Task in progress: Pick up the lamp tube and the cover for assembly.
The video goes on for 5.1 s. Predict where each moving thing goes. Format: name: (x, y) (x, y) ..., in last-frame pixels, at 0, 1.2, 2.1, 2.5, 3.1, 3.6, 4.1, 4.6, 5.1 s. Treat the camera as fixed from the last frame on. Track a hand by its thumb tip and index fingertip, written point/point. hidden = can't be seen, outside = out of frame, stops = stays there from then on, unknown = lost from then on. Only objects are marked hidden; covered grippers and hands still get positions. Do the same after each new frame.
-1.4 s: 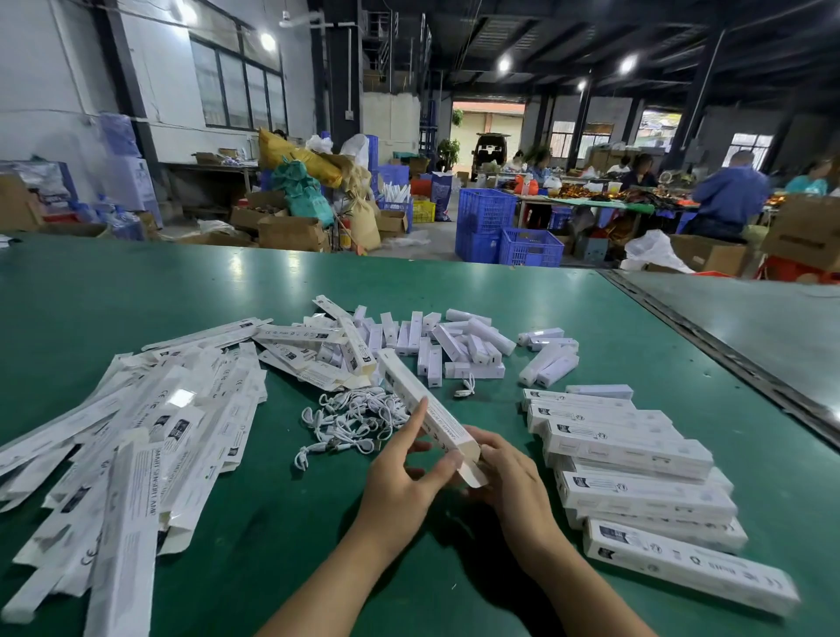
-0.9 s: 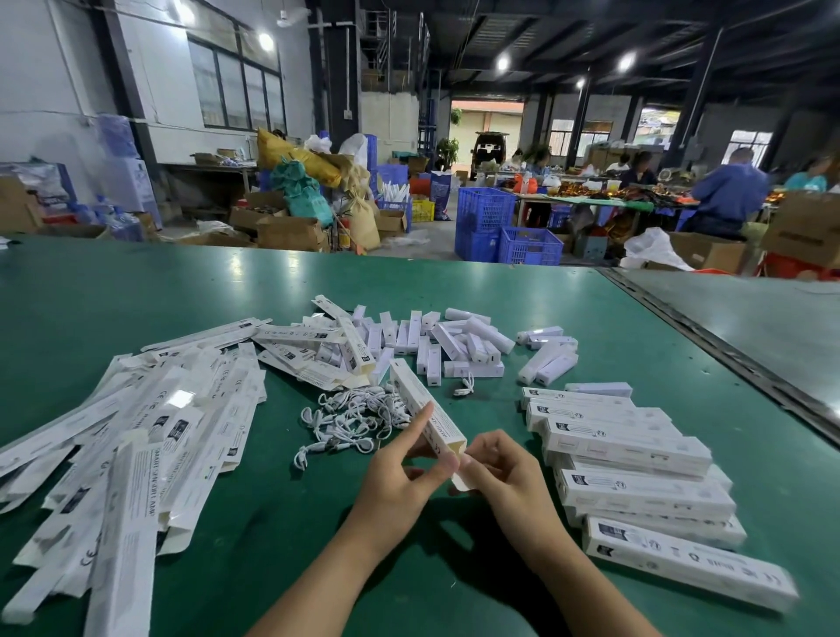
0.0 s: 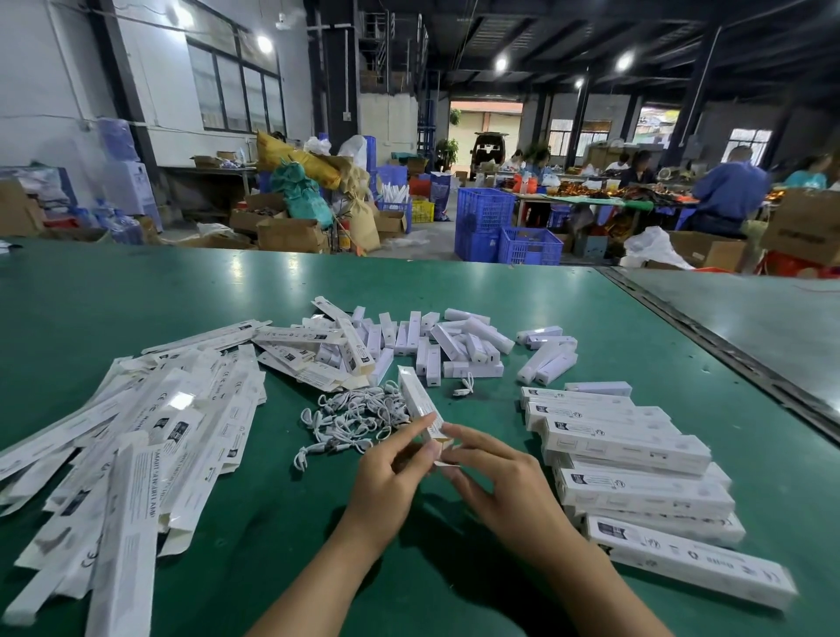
long white printed carton: (423, 407) (419, 410) (427, 408) (421, 412) (441, 418) (442, 432) (394, 429) (360, 421) (339, 418)
left hand: (438, 445)/(445, 415) (437, 444)/(449, 419) (458, 461)/(441, 414) (454, 451)/(448, 429) (456, 450)/(461, 439) (392, 413)/(419, 421) (358, 405)/(388, 419) (382, 412)/(390, 418) (371, 411)/(371, 405)
right hand: (443, 469)/(434, 456) (457, 457)/(454, 446) (455, 456)/(451, 451) (455, 458)/(458, 451) (454, 462)/(464, 438) (456, 475)/(468, 407) (449, 469)/(452, 472) (428, 451)/(439, 416) (423, 389)/(426, 369)

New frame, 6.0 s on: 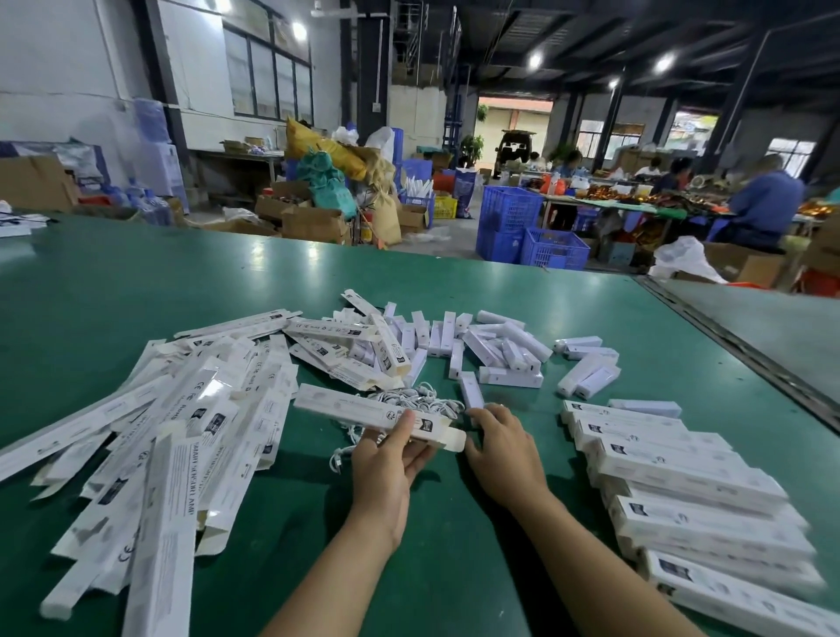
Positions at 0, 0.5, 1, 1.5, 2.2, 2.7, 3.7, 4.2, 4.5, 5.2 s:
long white printed carton: (378, 416) (367, 413) (353, 414) (362, 409) (392, 415) (410, 418) (386, 418) (393, 421) stops
short white lamp tube: (471, 391) (467, 475) (479, 451) (479, 456) (477, 455) hidden hidden hidden hidden hidden
small coiled white cable: hidden hidden hidden hidden hidden hidden (507, 501) (511, 504) (507, 506) (497, 477)
left hand: (412, 416)/(407, 408) (403, 411)/(403, 409) (392, 408)/(392, 402) (399, 413)/(401, 416) (427, 421)/(430, 415) (446, 425)/(453, 425) (416, 418)/(417, 413) (421, 419)/(423, 414) (420, 420)/(423, 414) (429, 422)/(430, 416)
right hand: (466, 433)/(466, 410) (485, 497)/(490, 487) (494, 487)/(507, 471) (497, 483)/(505, 467) (477, 484)/(496, 451) (473, 489)/(485, 436) (524, 496)/(491, 466) (485, 484)/(503, 472) (480, 505)/(499, 484) (485, 491)/(492, 470)

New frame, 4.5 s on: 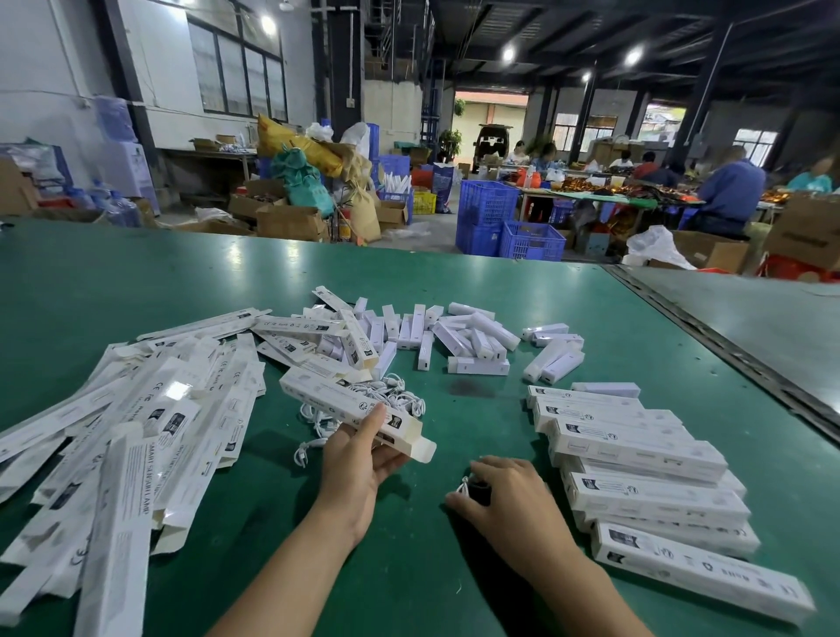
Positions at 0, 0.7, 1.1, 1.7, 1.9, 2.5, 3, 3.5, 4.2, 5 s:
long white printed carton: (356, 412) (359, 408) (378, 405) (387, 407) (394, 409) (422, 416) (446, 420) (431, 414) (433, 419) (438, 423)
small coiled white cable: (466, 487) (453, 460) (453, 454) hidden hidden hidden hidden hidden hidden hidden
left hand: (382, 410)/(386, 404) (391, 411)/(393, 405) (418, 423)/(421, 417) (424, 425)/(427, 421) (424, 423)/(431, 421) (448, 440)/(454, 447) (473, 462)/(462, 418) (451, 448)/(443, 414) (443, 445)/(440, 431) (433, 442)/(444, 441)
right hand: (442, 489)/(463, 469) (445, 474)/(452, 454) (449, 460)/(462, 466) (447, 466)/(453, 462) (448, 473)/(458, 457) (447, 464)/(470, 477) (473, 451)/(488, 461) (456, 455)/(459, 454) (436, 484)/(445, 460) (450, 466)/(460, 444)

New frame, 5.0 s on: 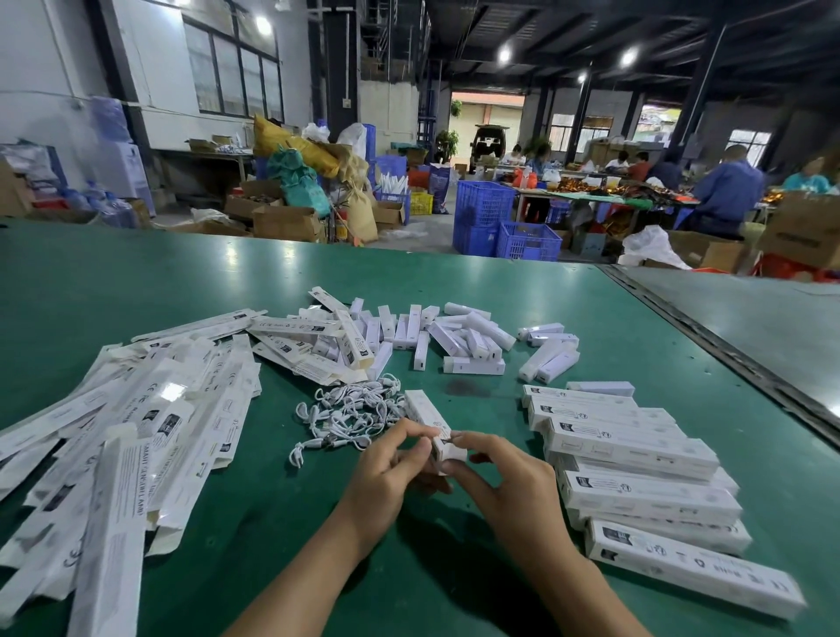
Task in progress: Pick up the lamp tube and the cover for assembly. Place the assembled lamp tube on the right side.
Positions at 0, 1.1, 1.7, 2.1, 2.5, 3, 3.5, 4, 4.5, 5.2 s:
long white printed carton: (433, 423) (437, 424) (454, 392) (489, 395) (541, 396) (579, 396) stops
left hand: (428, 442)/(440, 440) (453, 460)/(452, 439) (446, 438)/(458, 406) (438, 448)/(438, 402) (433, 454)/(434, 425) (431, 452)/(434, 427) (432, 452)/(436, 433) (395, 426)/(405, 418) (386, 414)/(396, 410) (387, 415)/(393, 410)
right hand: (445, 466)/(455, 443) (446, 466)/(457, 454) (450, 443)/(437, 453) (449, 430)/(438, 442) (485, 407)/(476, 420) (498, 411)/(500, 399) (505, 408)/(493, 397) (427, 381)/(466, 356) (424, 344)/(453, 323) (425, 355)/(434, 357)

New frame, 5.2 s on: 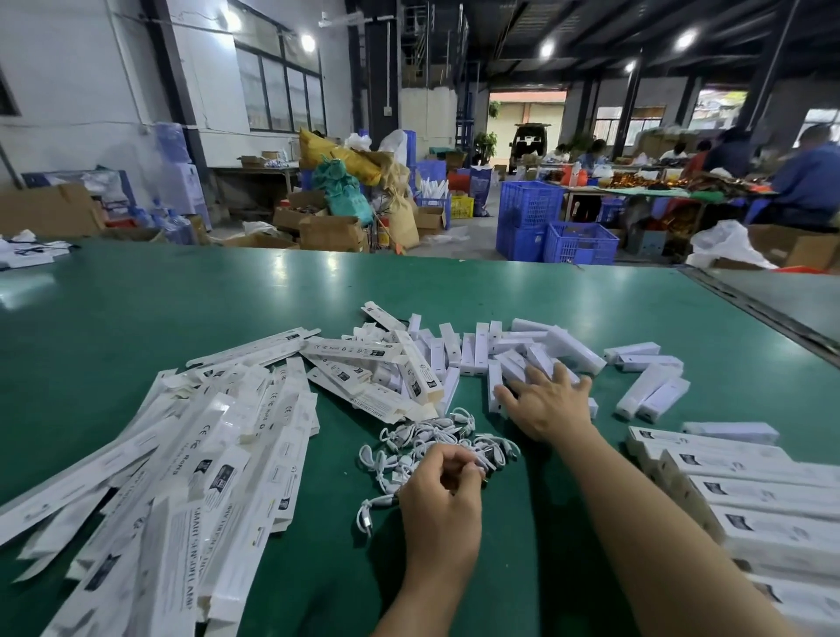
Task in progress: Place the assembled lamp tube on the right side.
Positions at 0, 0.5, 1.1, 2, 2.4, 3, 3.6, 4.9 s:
bunch of white lamp tubes: (534, 374) (540, 432) (574, 538) (612, 585) outside stops
heap of white cables: (429, 448) (429, 448) (414, 494) (402, 510) stops
long white printed carton: hidden hidden hidden (315, 420) (415, 396) (497, 482) (450, 554) (478, 455)
left hand: (468, 469)/(479, 466) (452, 464)/(461, 458) (456, 476)/(453, 453) (289, 443)/(292, 422) (383, 422)/(389, 408) (476, 503)/(466, 481) (436, 484)/(445, 455) (528, 547)/(482, 455)
right hand: (500, 384)/(507, 384) (511, 444)/(504, 437) (531, 531)/(518, 516) (520, 524)/(517, 522) (527, 533)/(522, 515) (506, 551)/(472, 495) (479, 594)/(460, 559) (519, 534)/(542, 509)

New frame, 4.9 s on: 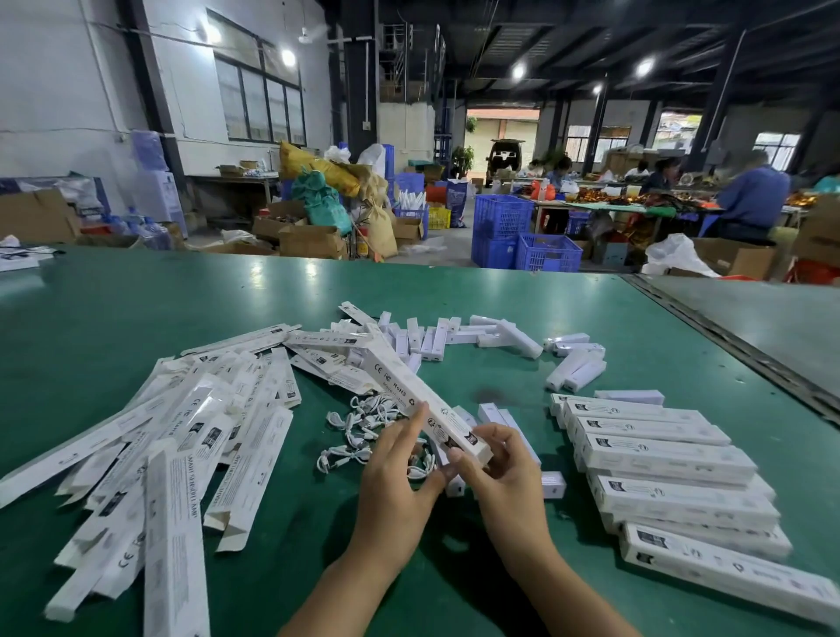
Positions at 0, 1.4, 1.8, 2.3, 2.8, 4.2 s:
long white printed carton: (423, 401) (428, 407) (428, 406) (407, 397) (415, 405) (385, 420)
left hand: (455, 461)/(425, 400) (440, 453)/(435, 416) (433, 449)/(442, 423) (434, 447)/(439, 423) (458, 467)/(440, 425) (403, 432)/(400, 421)
right hand: (451, 455)/(468, 438) (459, 477)/(449, 443) (444, 472)/(451, 442) (455, 463)/(450, 452) (460, 466)/(457, 462) (477, 451)/(471, 433)

